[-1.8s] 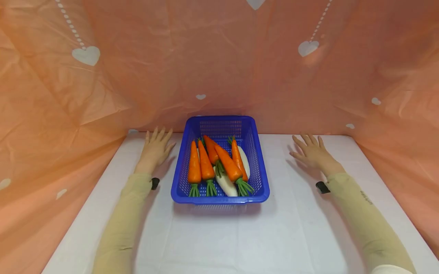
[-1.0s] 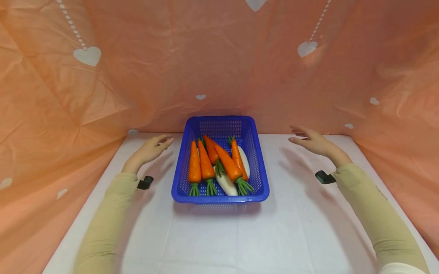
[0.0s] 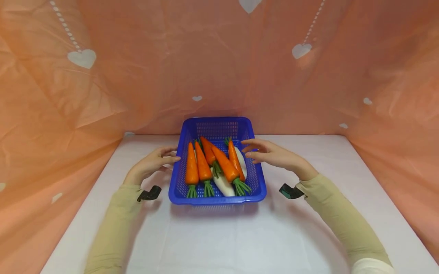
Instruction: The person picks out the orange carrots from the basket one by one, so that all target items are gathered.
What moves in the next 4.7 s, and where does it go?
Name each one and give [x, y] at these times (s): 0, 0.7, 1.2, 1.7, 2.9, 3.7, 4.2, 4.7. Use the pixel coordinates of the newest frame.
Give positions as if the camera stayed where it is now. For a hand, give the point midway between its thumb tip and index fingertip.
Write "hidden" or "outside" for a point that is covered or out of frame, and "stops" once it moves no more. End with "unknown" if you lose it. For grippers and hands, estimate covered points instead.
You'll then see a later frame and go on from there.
orange carrot with green top: [227, 167] [227, 167] [224, 167] [223, 166] [265, 135] [277, 154] [270, 157] [267, 154]
right hand: [241, 150] [223, 158] [218, 163] [217, 163] [263, 129] [275, 150] [268, 154] [264, 153]

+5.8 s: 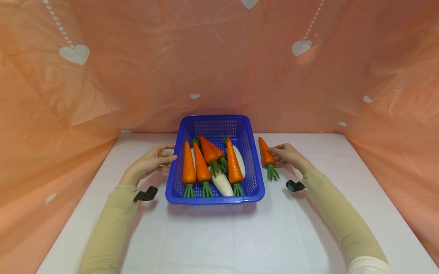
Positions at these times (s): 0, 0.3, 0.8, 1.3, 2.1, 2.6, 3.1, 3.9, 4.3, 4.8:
orange carrot with green top: [233, 164] [233, 164] [233, 164] [233, 164] [233, 164] [233, 164] [233, 164] [233, 164] [233, 164] [235, 151]
right hand: [267, 151] [270, 148] [269, 131] [256, 120] [230, 127] [226, 134] [223, 143] [226, 152] [226, 157] [231, 141]

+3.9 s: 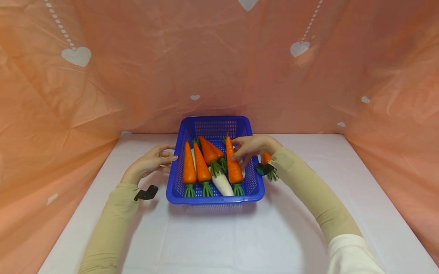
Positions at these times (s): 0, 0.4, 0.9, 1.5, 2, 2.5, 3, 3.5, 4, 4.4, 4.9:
orange carrot with green top: [233, 164] [233, 164] [235, 151] [264, 127] [283, 131] [287, 146] [285, 150] [281, 151] [279, 151] stops
right hand: [226, 152] [226, 157] [231, 141] [261, 118] [282, 123] [284, 138] [282, 144] [277, 146] [275, 147] [278, 150] [281, 151]

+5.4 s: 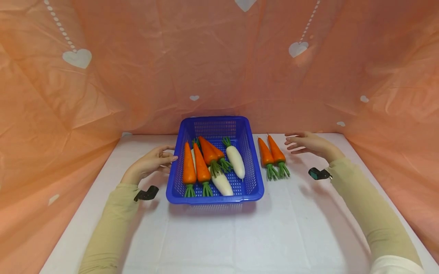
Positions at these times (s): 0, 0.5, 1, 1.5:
right hand: [284, 137] [265, 125] [238, 120] [219, 129]

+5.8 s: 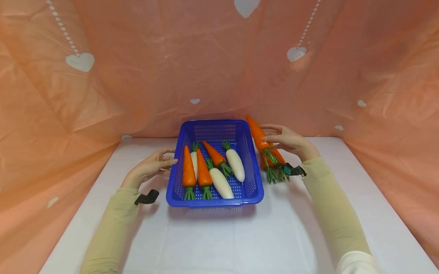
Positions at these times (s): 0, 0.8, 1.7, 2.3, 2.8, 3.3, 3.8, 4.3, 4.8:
orange carrot with green top: [259, 137] [289, 147] [287, 155] stops
right hand: [259, 133] [290, 145] [288, 153] [288, 155] [290, 155] [296, 154] [293, 137] [267, 124] [234, 125]

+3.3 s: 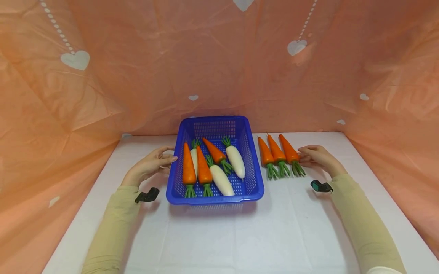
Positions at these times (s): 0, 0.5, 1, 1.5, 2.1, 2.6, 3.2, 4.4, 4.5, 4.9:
right hand: [297, 150] [293, 133] [267, 120] [234, 122] [200, 140] [191, 149] [186, 155] [184, 161] [184, 161] [185, 155]

